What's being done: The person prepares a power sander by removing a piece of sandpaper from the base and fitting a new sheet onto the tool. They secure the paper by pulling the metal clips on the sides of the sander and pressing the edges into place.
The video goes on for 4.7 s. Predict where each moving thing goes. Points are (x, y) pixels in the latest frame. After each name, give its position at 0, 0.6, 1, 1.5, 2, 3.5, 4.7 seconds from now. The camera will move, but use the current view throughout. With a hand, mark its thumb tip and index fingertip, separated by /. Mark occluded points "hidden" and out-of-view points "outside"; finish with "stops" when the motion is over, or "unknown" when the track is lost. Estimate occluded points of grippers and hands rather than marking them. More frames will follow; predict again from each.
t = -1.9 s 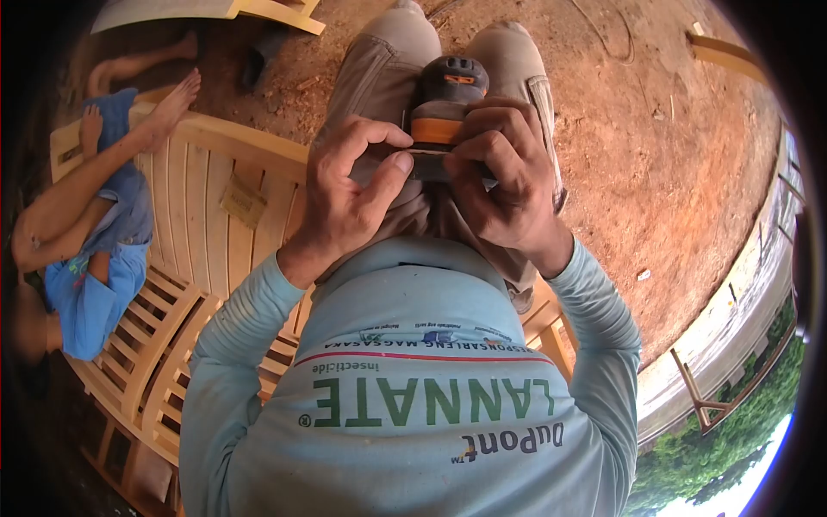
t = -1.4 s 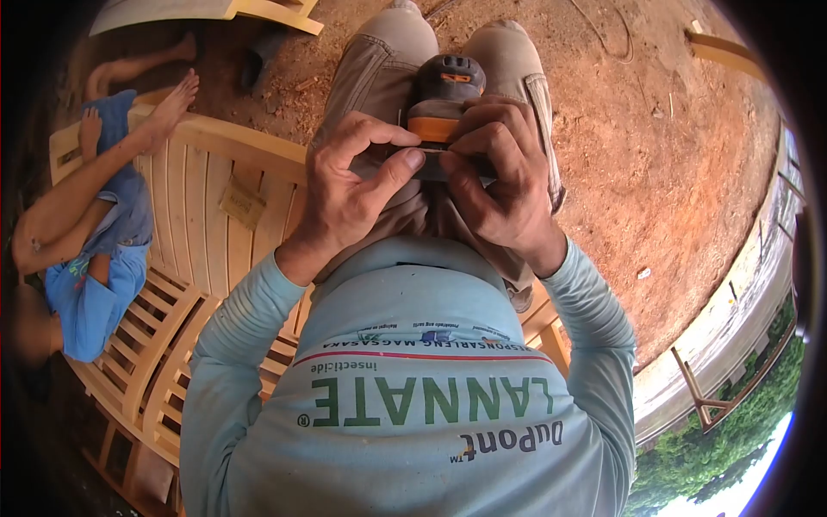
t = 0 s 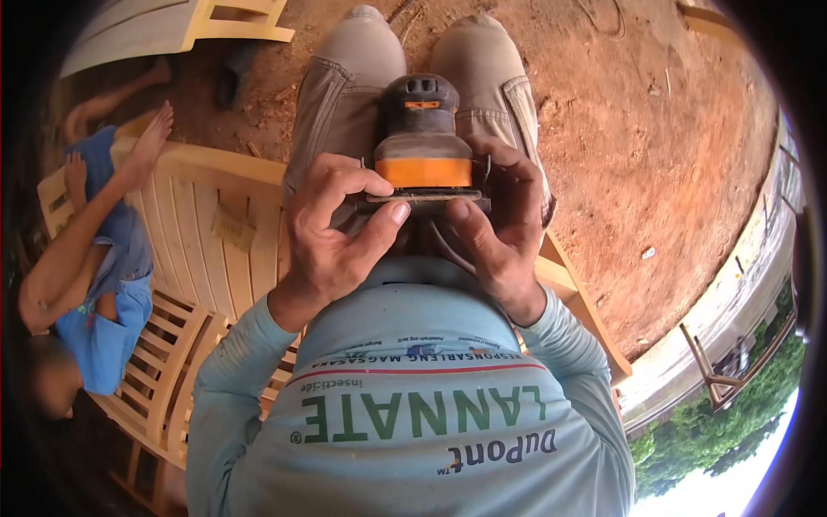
left hand: (398, 207)/(384, 187) (406, 208)/(388, 185) (399, 205)/(382, 189) (416, 205)/(391, 191) (398, 202)/(383, 189) (394, 204)/(384, 193) (367, 203)/(365, 197)
right hand: (448, 209)/(487, 141) (446, 203)/(473, 141) (442, 202)/(467, 143) (459, 198)/(472, 148) (445, 201)/(467, 145) (442, 203)/(471, 126) (456, 198)/(468, 161)

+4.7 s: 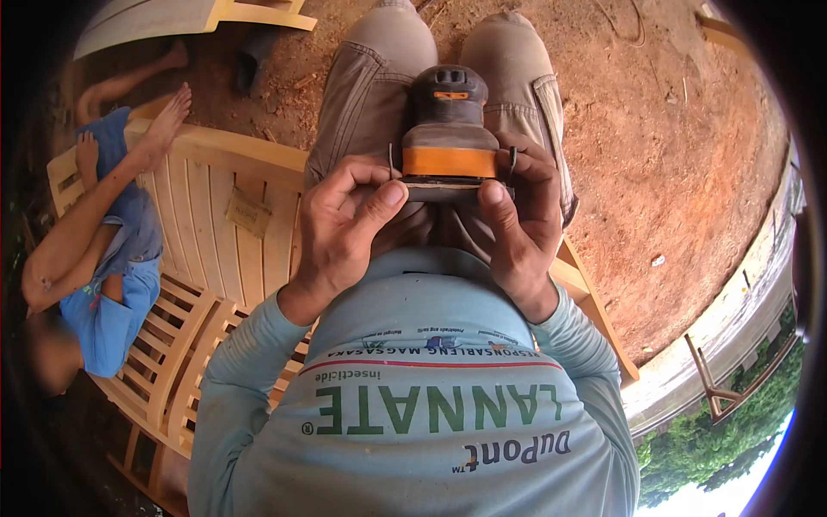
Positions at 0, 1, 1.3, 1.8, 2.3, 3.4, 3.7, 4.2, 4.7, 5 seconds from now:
left hand: (398, 188)/(395, 182) (404, 185)/(391, 167) (416, 192)/(414, 163) (429, 200)/(424, 175) (433, 191)/(421, 170) (428, 187)/(424, 169) (424, 183)/(424, 166) (423, 188)/(423, 161) (429, 188)/(427, 170) (433, 186)/(425, 171)
right hand: (487, 188)/(500, 152) (444, 198)/(448, 185) (444, 198)/(451, 188) (459, 208)/(451, 193) (457, 204)/(472, 193) (463, 191)/(494, 137) (460, 194)/(491, 128) (449, 192)/(489, 124) (459, 191)/(490, 128) (459, 186)/(487, 127)

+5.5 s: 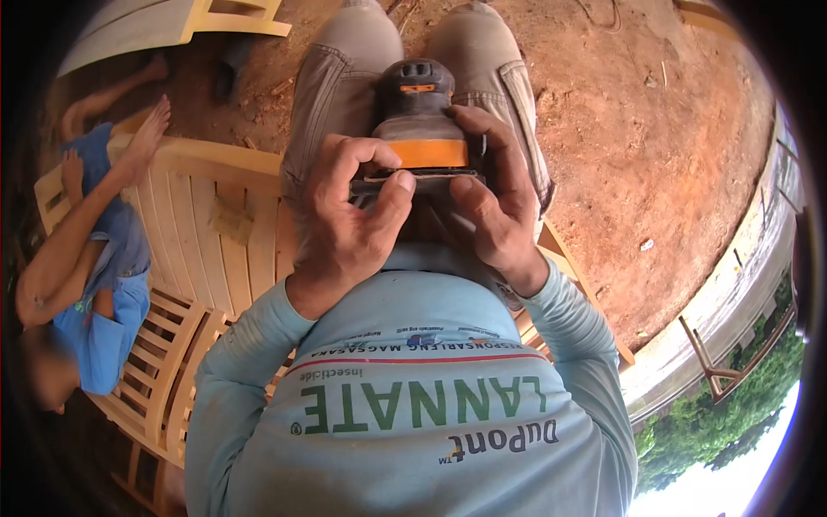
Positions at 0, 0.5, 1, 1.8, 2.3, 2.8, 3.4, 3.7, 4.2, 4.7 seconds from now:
left hand: (400, 176)/(390, 161) (412, 182)/(393, 158) (413, 183)/(387, 156) (350, 180)/(348, 194) (346, 170)/(352, 186) (363, 167)/(356, 180) (351, 174)/(350, 184) (359, 176)/(356, 181) stops
right hand: (455, 180)/(461, 117) (463, 182)/(459, 116) (498, 181)/(482, 119) (492, 170)/(486, 183) (487, 166)/(482, 184) (499, 160)/(489, 178) (485, 172)/(485, 183) stops

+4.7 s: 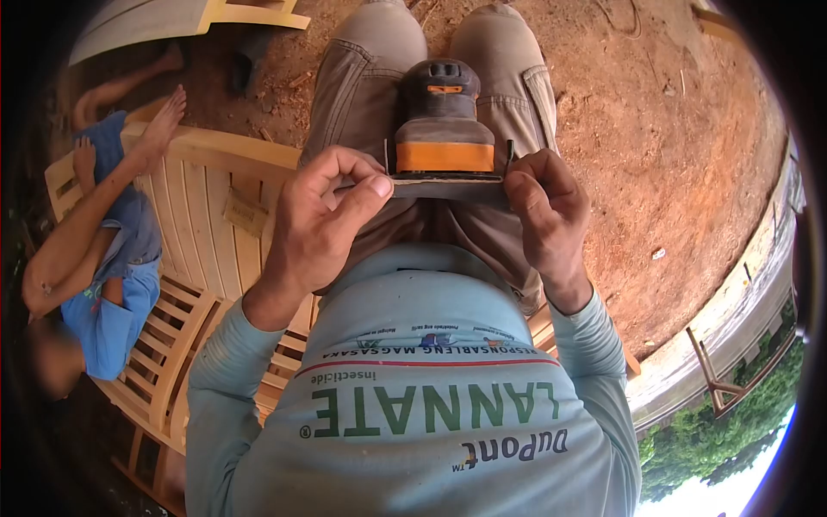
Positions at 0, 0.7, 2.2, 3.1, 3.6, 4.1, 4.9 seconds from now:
dark gray sandpaper sheet: (447, 190) (444, 190) (445, 187) (445, 182) (452, 182) (464, 182) (458, 179)
left hand: (383, 181)/(377, 182) (383, 178)/(375, 180) (423, 171)/(420, 162) (422, 171)/(422, 160) (423, 174)/(417, 163) (436, 193)/(450, 184) (438, 178)/(442, 169)
right hand: (511, 175)/(508, 185) (492, 193)/(508, 178) (453, 189)/(474, 177) (459, 182)/(471, 171) (480, 197)/(484, 181) (475, 189)/(485, 177) (471, 180)/(479, 167)

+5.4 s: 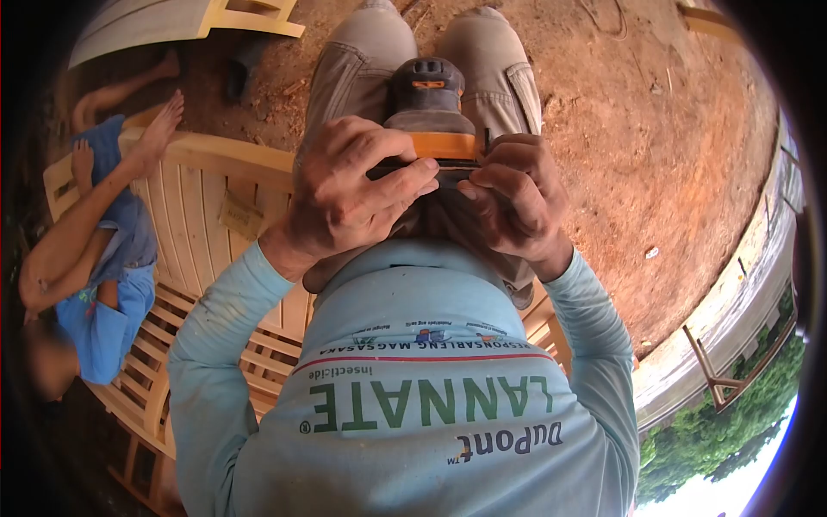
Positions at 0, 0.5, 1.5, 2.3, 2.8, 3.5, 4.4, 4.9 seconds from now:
dark gray sandpaper sheet: (448, 174) (453, 172) (450, 166) (436, 167) (432, 170) (428, 170) (423, 179) (423, 178)
left hand: (419, 183)/(434, 166) (431, 173)/(427, 166) (438, 155)/(423, 110) (417, 160)/(416, 116) (411, 163)/(412, 118) (396, 163)/(409, 116) (381, 186)/(385, 143) (387, 185)/(382, 159)
right hand: (461, 182)/(474, 171) (465, 180)/(479, 166) (460, 167)/(467, 133) (453, 163)/(453, 135) (453, 165)/(451, 135) (454, 164)/(452, 134) (470, 175)/(466, 135) (463, 178)/(463, 131)

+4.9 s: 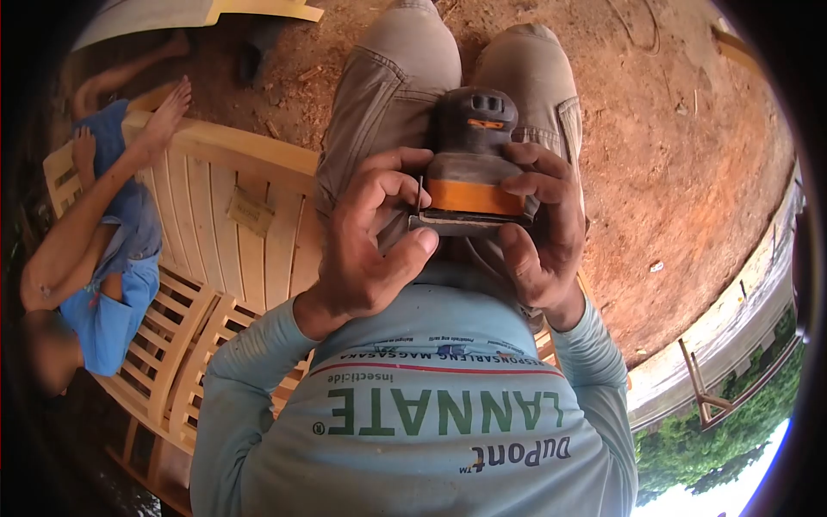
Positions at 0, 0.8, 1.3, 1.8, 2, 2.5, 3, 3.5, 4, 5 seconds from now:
black and orange power sander: (474, 162) (474, 162) (472, 162) (458, 162) (460, 165) (477, 168) (473, 170) (473, 168) (457, 175) (475, 167)
dark gray sandpaper sheet: (463, 227) (460, 228) (470, 227) (465, 225) (469, 229) (488, 235) (487, 235) (482, 233) (471, 234) (484, 232)
left hand: (424, 232)/(420, 201) (440, 229)/(423, 193) (444, 220)/(425, 188) (448, 218)/(429, 171) (446, 211)/(443, 133) (443, 201)/(456, 145) (442, 200)/(451, 141) (440, 193)/(447, 133) (442, 202)/(452, 143) (444, 218)/(429, 192)
right hand: (502, 229)/(509, 180) (478, 224)/(495, 167) (506, 221)/(504, 180) (490, 218)/(497, 204) (495, 212)/(499, 193) (508, 211)/(513, 192) (501, 208)/(495, 180) (496, 202)/(461, 163) (482, 211)/(476, 181) (523, 239)/(551, 196)

